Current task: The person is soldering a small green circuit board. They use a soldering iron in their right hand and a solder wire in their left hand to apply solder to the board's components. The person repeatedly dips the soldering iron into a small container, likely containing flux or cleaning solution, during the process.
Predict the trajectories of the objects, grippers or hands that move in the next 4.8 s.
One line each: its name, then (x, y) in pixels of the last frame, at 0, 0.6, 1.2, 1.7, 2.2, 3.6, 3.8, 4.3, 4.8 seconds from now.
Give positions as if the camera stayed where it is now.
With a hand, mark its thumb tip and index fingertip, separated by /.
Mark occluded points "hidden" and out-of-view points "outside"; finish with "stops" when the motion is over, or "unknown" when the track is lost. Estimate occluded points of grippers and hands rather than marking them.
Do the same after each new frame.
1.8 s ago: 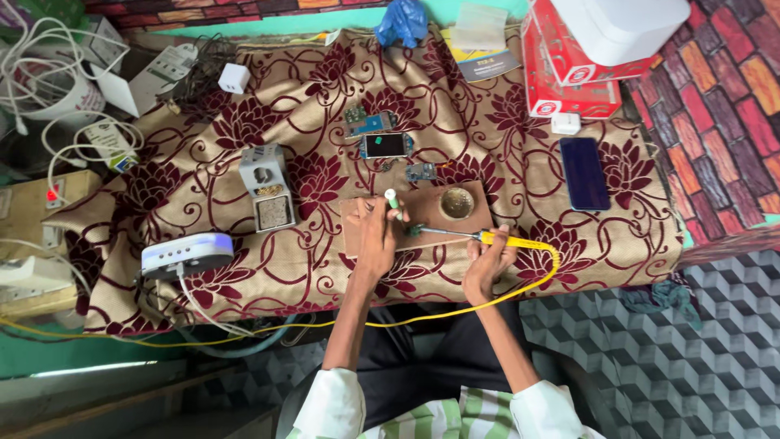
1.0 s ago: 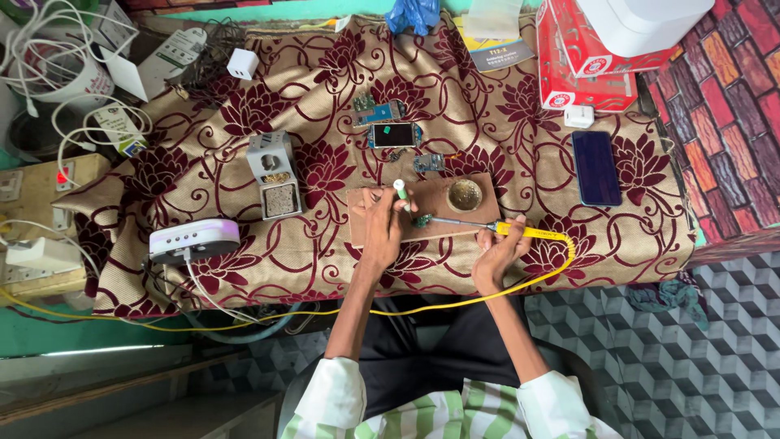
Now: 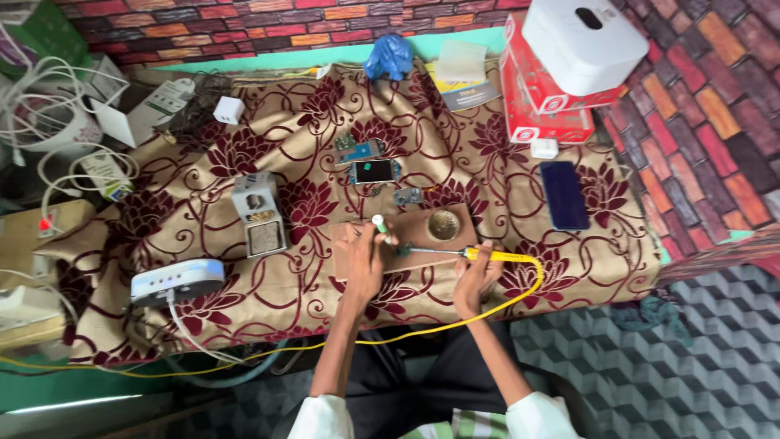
yellow soldering iron: (470, 254) (458, 240) (443, 235) (481, 255) (510, 272) (493, 253) (478, 252) (475, 250) (474, 245)
left hand: (382, 239)/(392, 233) (379, 235)/(390, 229) (367, 231)/(377, 221) (374, 240)/(384, 225) (366, 239)/(367, 224) (380, 248)/(393, 233) (380, 248)/(394, 232) (382, 249)/(396, 239) (384, 251)/(396, 239)
right hand: (490, 245)/(481, 252) (460, 227)/(463, 243) (431, 221)/(439, 235) (471, 246)/(474, 246) (528, 267)/(518, 275) (514, 245)/(493, 251) (501, 241)/(483, 248) (497, 241)/(484, 247) (494, 235)/(480, 242)

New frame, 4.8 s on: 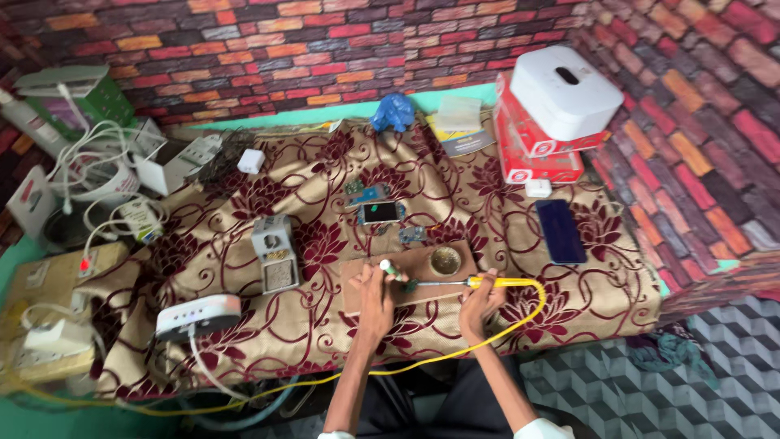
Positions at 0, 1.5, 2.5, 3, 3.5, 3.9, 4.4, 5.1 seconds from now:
yellow soldering iron: (473, 282) (433, 263) (519, 283) (514, 285) (497, 279) (490, 277) (494, 279) (505, 278)
green and white screwdriver: (391, 270) (392, 269) (384, 267) (391, 267) (380, 269) (379, 264) stops
left hand: (386, 288)/(397, 276) (389, 286)/(395, 272) (382, 287)/(392, 271) (388, 281)/(399, 264) (372, 275)/(384, 269) (369, 268)/(379, 261) stops
right hand: (491, 272)/(479, 279) (427, 275)/(443, 253) (537, 281)/(529, 285) (531, 283)/(521, 286) (506, 276)/(502, 284) (494, 274)/(493, 281) (501, 277)/(498, 283) (525, 277)/(514, 283)

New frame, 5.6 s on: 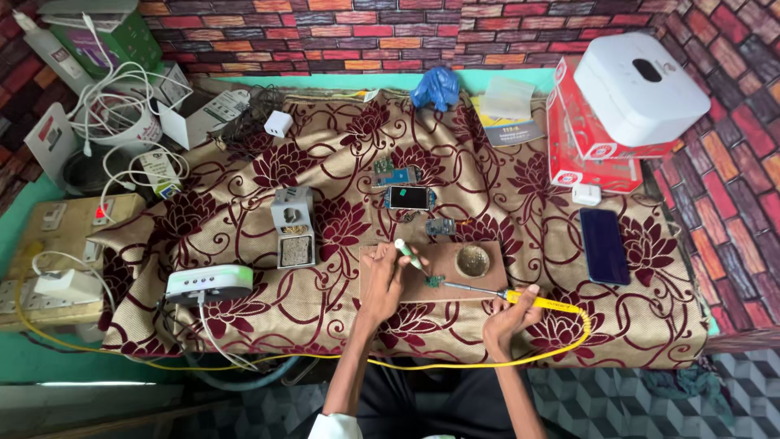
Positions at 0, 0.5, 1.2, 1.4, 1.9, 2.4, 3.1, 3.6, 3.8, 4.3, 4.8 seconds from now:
yellow soldering iron: (511, 296) (509, 294) (506, 292) (500, 287) (499, 288) (502, 275) (510, 290) (527, 287) (516, 285) (521, 295) (509, 301)
left hand: (401, 263)/(413, 254) (404, 264)/(417, 257) (406, 265)/(418, 258) (405, 262)/(416, 262) (404, 267)/(417, 256) (404, 270)/(416, 255) (404, 271)/(416, 262) (406, 276)/(414, 266) (403, 272)/(415, 267) (409, 265)/(420, 269) (404, 263)/(422, 257)
right hand: (537, 289)/(518, 295) (534, 286)/(513, 292) (531, 286)/(509, 288) (524, 283)/(504, 287) (520, 282)/(503, 286) (508, 267)/(505, 275) (518, 285)/(518, 290) (539, 283)/(529, 290) (525, 282)/(521, 291) (549, 296)/(529, 294) (535, 297)/(517, 297)

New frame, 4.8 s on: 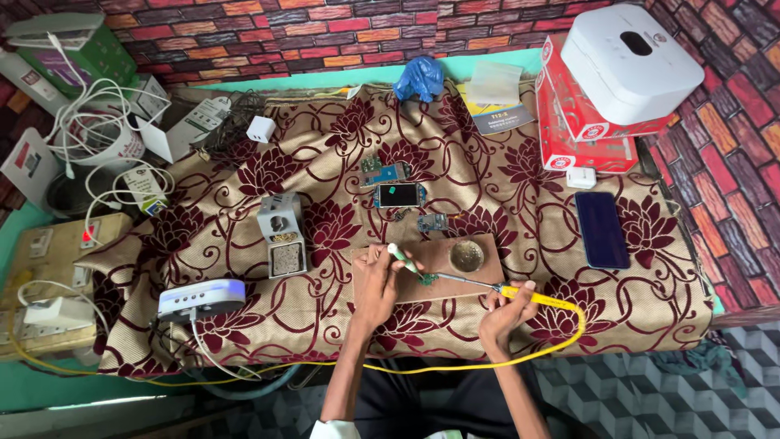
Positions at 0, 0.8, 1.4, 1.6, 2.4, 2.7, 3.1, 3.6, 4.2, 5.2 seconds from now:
yellow soldering iron: (507, 291) (498, 291) (497, 292) (499, 292) (497, 290) (496, 289) (492, 287) (479, 277) (520, 290) (519, 303)
left hand: (395, 262)/(413, 255) (388, 269)/(395, 258) (390, 273)/(404, 263) (389, 276)/(403, 261) (393, 270)/(407, 260) (395, 270)/(408, 262) (396, 265)/(408, 263) (396, 268)/(401, 262) (398, 267)/(401, 258) (393, 256)/(402, 252)
right hand: (534, 286)/(516, 287) (520, 283)/(506, 287) (518, 285)/(501, 290) (524, 285)/(505, 288) (521, 280)/(504, 285) (520, 281)/(505, 286) (514, 277)/(503, 284) (480, 263)/(481, 275) (534, 287)/(534, 289) (520, 310)/(524, 300)

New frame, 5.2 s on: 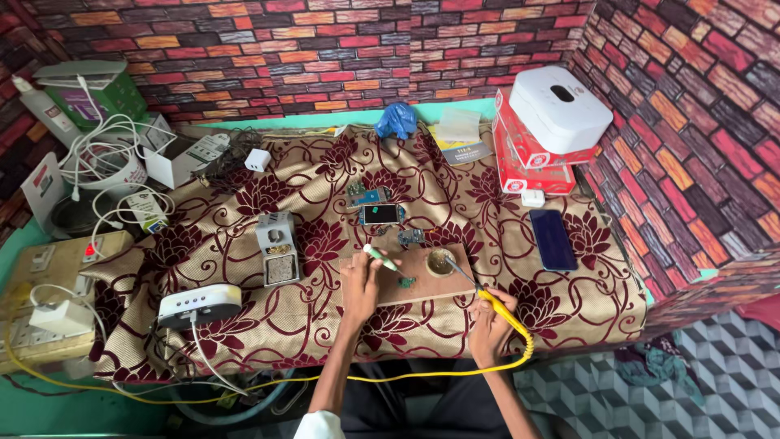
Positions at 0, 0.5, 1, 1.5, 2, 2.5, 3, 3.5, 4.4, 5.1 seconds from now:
yellow soldering iron: (484, 295) (475, 286) (497, 289) (478, 287) (470, 286) (472, 288) (469, 288) (466, 283) (434, 256) (434, 253)
green and white screwdriver: (379, 257) (384, 261) (381, 257) (392, 261) (388, 258) (389, 262) (387, 261) (389, 263) (390, 261) (324, 311)
left hand: (377, 259)/(384, 257) (380, 262)/(389, 258) (377, 255)/(385, 252) (385, 266)/(392, 257) (382, 266)/(389, 260) (381, 267)/(387, 267) (382, 267)/(390, 265) (383, 268)/(388, 266) (387, 267)/(390, 263) (330, 313)/(334, 302)
right hand: (484, 300)/(488, 294) (476, 290)/(478, 283) (506, 293)/(498, 288) (501, 285)/(484, 281) (490, 286)/(477, 286) (488, 283)/(475, 285) (488, 279)/(474, 286) (479, 269)/(473, 279) (419, 255)/(437, 261) (419, 253)/(432, 259)

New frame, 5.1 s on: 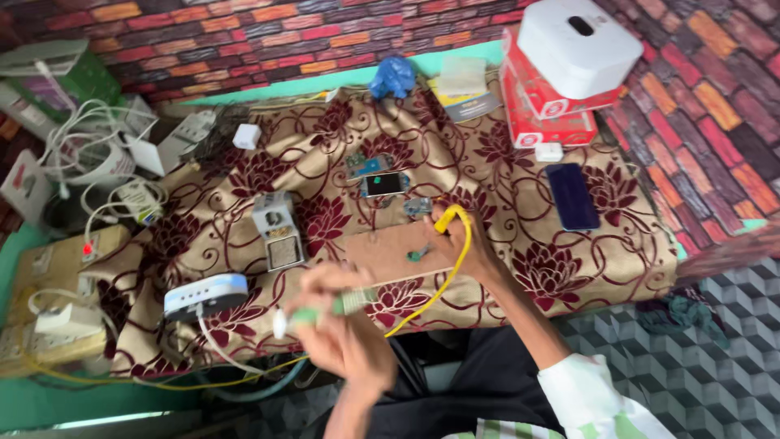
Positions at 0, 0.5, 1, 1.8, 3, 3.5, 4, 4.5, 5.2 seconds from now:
yellow soldering iron: (442, 223) (441, 224) (446, 227) (445, 230) (448, 232) (446, 242) (524, 265) (487, 253) (488, 258)
green and white screwdriver: (319, 312) hidden hidden (380, 222) (397, 234) (398, 234) (393, 235) stops
right hand: (426, 225)/(441, 230) (421, 224)/(438, 233) (432, 226)/(449, 236) (429, 224)/(444, 231) (429, 231)/(443, 232) (435, 241)/(448, 242) (529, 272)/(538, 266) (489, 258)/(495, 250) (499, 260)/(499, 255)

